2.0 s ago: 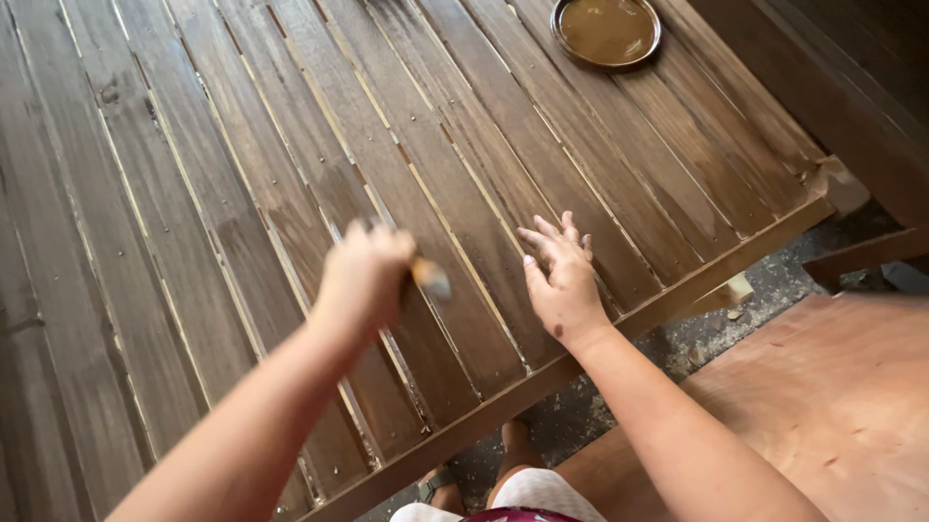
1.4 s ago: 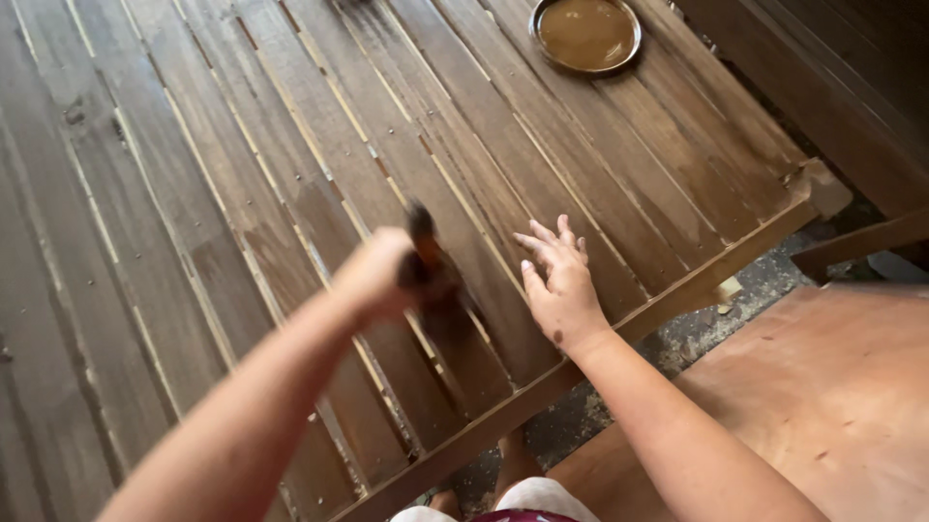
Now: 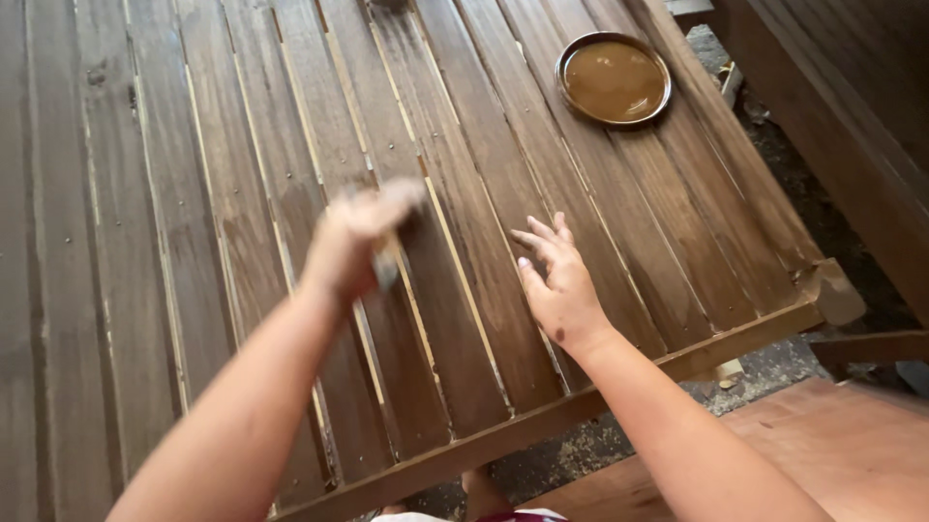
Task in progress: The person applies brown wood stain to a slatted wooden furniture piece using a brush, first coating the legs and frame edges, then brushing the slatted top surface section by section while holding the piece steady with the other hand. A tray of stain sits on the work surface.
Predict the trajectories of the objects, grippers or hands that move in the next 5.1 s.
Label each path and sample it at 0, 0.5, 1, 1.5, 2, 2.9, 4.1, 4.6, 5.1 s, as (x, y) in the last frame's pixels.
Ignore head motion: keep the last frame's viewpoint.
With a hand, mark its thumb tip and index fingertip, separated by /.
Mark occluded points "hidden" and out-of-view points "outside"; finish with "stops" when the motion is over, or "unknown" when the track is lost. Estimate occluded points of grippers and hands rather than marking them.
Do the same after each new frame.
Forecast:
stained flat paintbrush: (392, 232) (405, 347) (442, 402) (402, 154) (471, 367) (503, 321) (599, 80) (479, 189) (520, 225)
left hand: (401, 247)/(423, 198) (395, 381)/(441, 311) (420, 433)/(465, 373) (389, 171)/(402, 149) (478, 402)/(496, 364) (491, 314)/(511, 297) (608, 88)/(617, 73) (501, 187)/(492, 187) (514, 234)/(523, 216)
right hand: (524, 264)/(513, 236) (506, 260)/(496, 233) (503, 259)/(494, 234) (521, 263)/(512, 234) (525, 257)/(515, 230) (562, 256)/(554, 227) (627, 255)/(628, 223) (619, 244)/(619, 213) (608, 245)/(610, 213)

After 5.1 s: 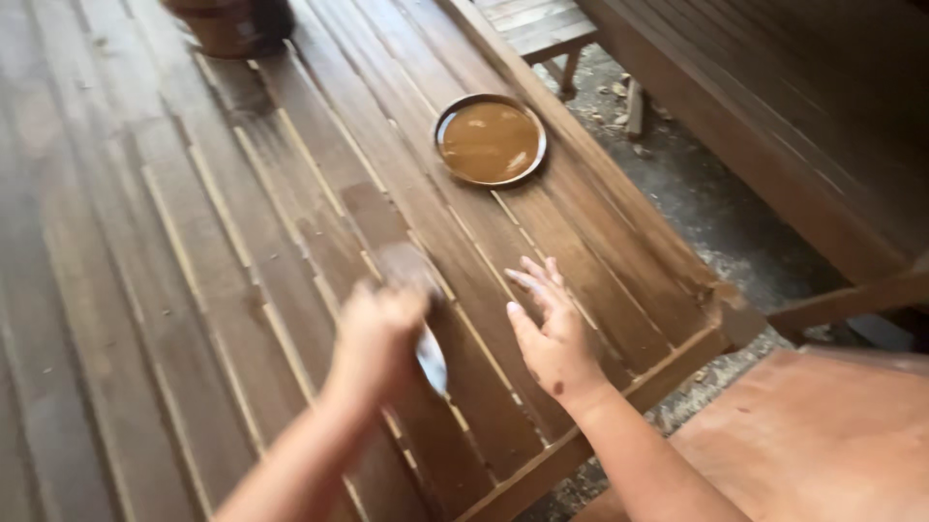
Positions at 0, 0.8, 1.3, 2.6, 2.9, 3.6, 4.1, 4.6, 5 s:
stained flat paintbrush: (418, 312) (427, 293) (448, 344) (436, 227) (506, 351) (503, 334) (477, 270) (457, 226) (537, 307)
left hand: (413, 322)/(419, 302) (420, 298)/(421, 288) (466, 329)/(457, 323) (436, 248)/(441, 234) (499, 354)/(504, 313) (491, 349)/(497, 306) (472, 299)/(475, 253) (463, 252)/(465, 219) (529, 320)/(537, 273)
right hand: (513, 310)/(509, 276) (549, 349)/(549, 314) (551, 353)/(554, 317) (557, 268)/(541, 239) (546, 273)/(528, 242) (557, 275)/(543, 244) (554, 273)/(541, 241) (555, 270)/(544, 240) (575, 260)/(563, 231)

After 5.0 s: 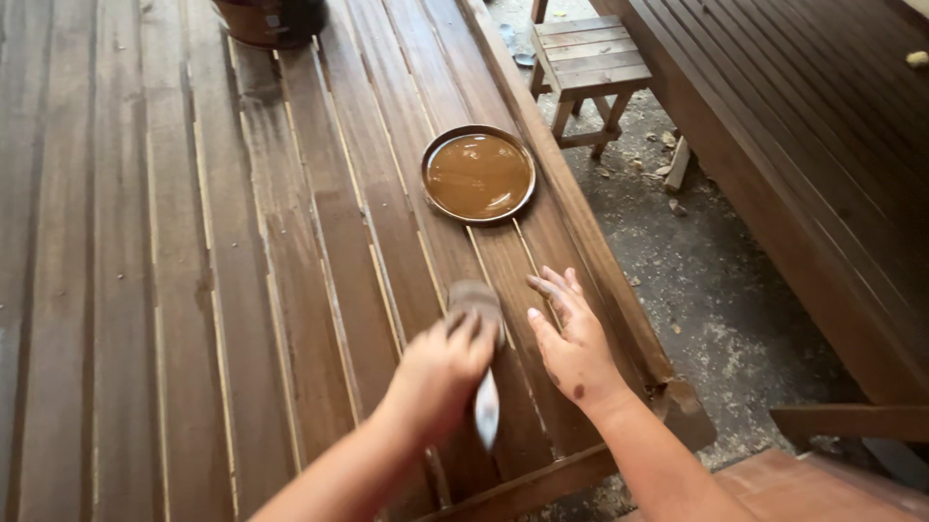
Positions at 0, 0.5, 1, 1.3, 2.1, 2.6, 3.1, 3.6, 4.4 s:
stained flat paintbrush: (479, 355) (447, 189) (520, 458) (495, 389) (552, 434) (508, 223) (519, 227) (607, 421) (412, 118)
round shallow stain tray: (478, 174) (460, 118) stops
left hand: (468, 367)/(486, 321) (447, 204)/(453, 198) (502, 482)/(528, 436) (512, 387)/(513, 379) (529, 456)/(548, 410) (507, 239)/(510, 233) (512, 242)/(524, 228) (588, 432)/(613, 392) (435, 114)/(430, 118)
right hand: (533, 316)/(529, 282) (559, 326)/(555, 292) (562, 322)/(558, 289) (573, 323)/(570, 289) (595, 330)/(590, 296) (600, 336)/(592, 302) (618, 324)/(609, 289) (635, 320)/(629, 285) (612, 325)/(603, 290)

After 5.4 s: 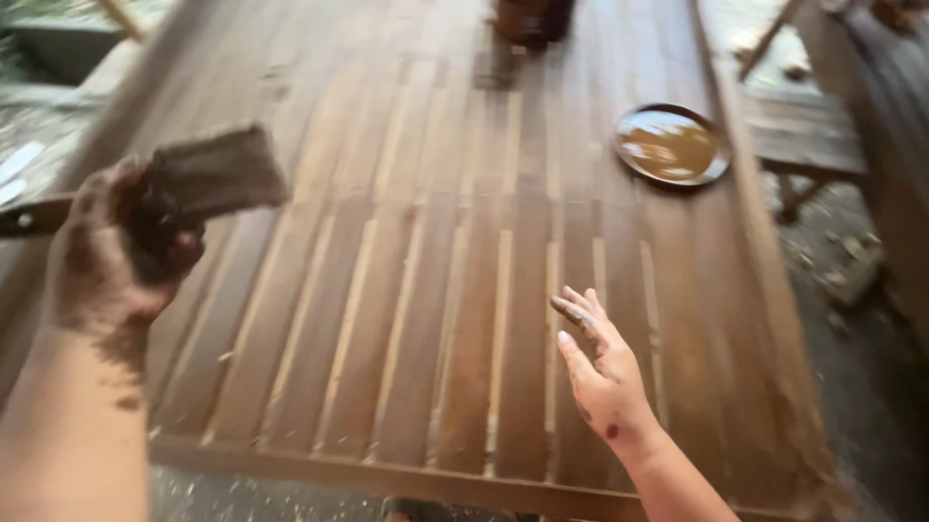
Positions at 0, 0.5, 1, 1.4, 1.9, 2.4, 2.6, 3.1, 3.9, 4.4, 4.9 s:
stained flat paintbrush: (145, 196) (15, 289) (199, 212) (194, 208) (163, 317) (228, 206) (173, 322) (157, 298) (144, 321) (135, 362) (217, 189)
left hand: (117, 170)/(155, 177) (18, 270)/(70, 276) (211, 192)/(213, 196) (203, 205)/(211, 205) (164, 306)/(186, 313) (233, 217)/(242, 203) (171, 319)/(196, 313) (161, 283)/(163, 294) (161, 323)/(164, 332) (147, 347)/(139, 359) (230, 190)/(227, 187)
right hand: (563, 342)/(554, 305) (393, 309)/(385, 273) (336, 313)/(339, 279) (313, 306)/(317, 271) (283, 295)/(284, 264) (290, 300)/(293, 268) (265, 299)/(267, 267) (250, 300)/(252, 268) (242, 295)/(246, 263) (241, 294)/(244, 262) (280, 290)/(287, 257)

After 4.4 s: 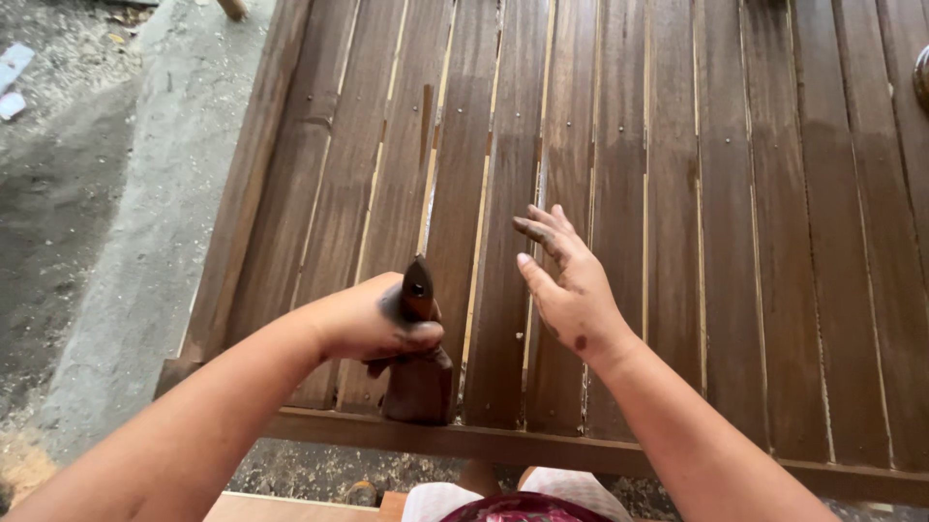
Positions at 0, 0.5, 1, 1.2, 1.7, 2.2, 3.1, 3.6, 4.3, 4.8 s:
stained flat paintbrush: (418, 341) (451, 126) (465, 124) (451, 210) (420, 405) (402, 268) (385, 236) (729, 118) outside outside
left hand: (430, 324)/(418, 337) (471, 129)/(461, 124) (463, 150)/(474, 128) (455, 231)/(454, 203) (431, 425)/(431, 373) (423, 246)/(413, 255) (403, 252)/(406, 238) (751, 104)/(751, 107) outside outside
right hand: (524, 263)/(518, 223) (576, 260)/(573, 218) (586, 278)/(586, 237) (571, 289)/(568, 248) (518, 322)/(508, 280) (543, 288)/(544, 244) (508, 263)/(513, 222) (744, 319)/(752, 281) outside outside

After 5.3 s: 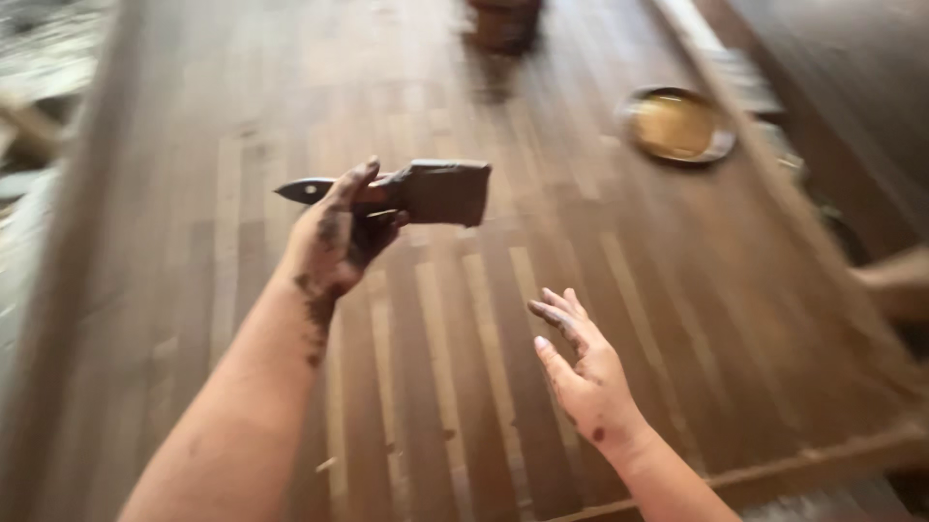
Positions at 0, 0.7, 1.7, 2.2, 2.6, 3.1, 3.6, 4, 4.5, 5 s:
stained flat paintbrush: (389, 191) outside (89, 443) outside (77, 415) outside (199, 413) (138, 342) outside (103, 295)
left hand: (363, 168)/(379, 184) outside (100, 465)/(115, 428) outside (97, 407)/(92, 405) outside (217, 394)/(222, 383) (167, 350)/(168, 331) outside (123, 303)/(124, 291)
right hand: (540, 346)/(532, 309) (234, 419)/(224, 381) (211, 414)/(199, 378) (175, 438)/(158, 403) (218, 419)/(205, 383) (203, 421)/(191, 386) (269, 393)/(261, 355) (278, 391)/(271, 353) (214, 416)/(203, 377) (277, 397)/(269, 360)

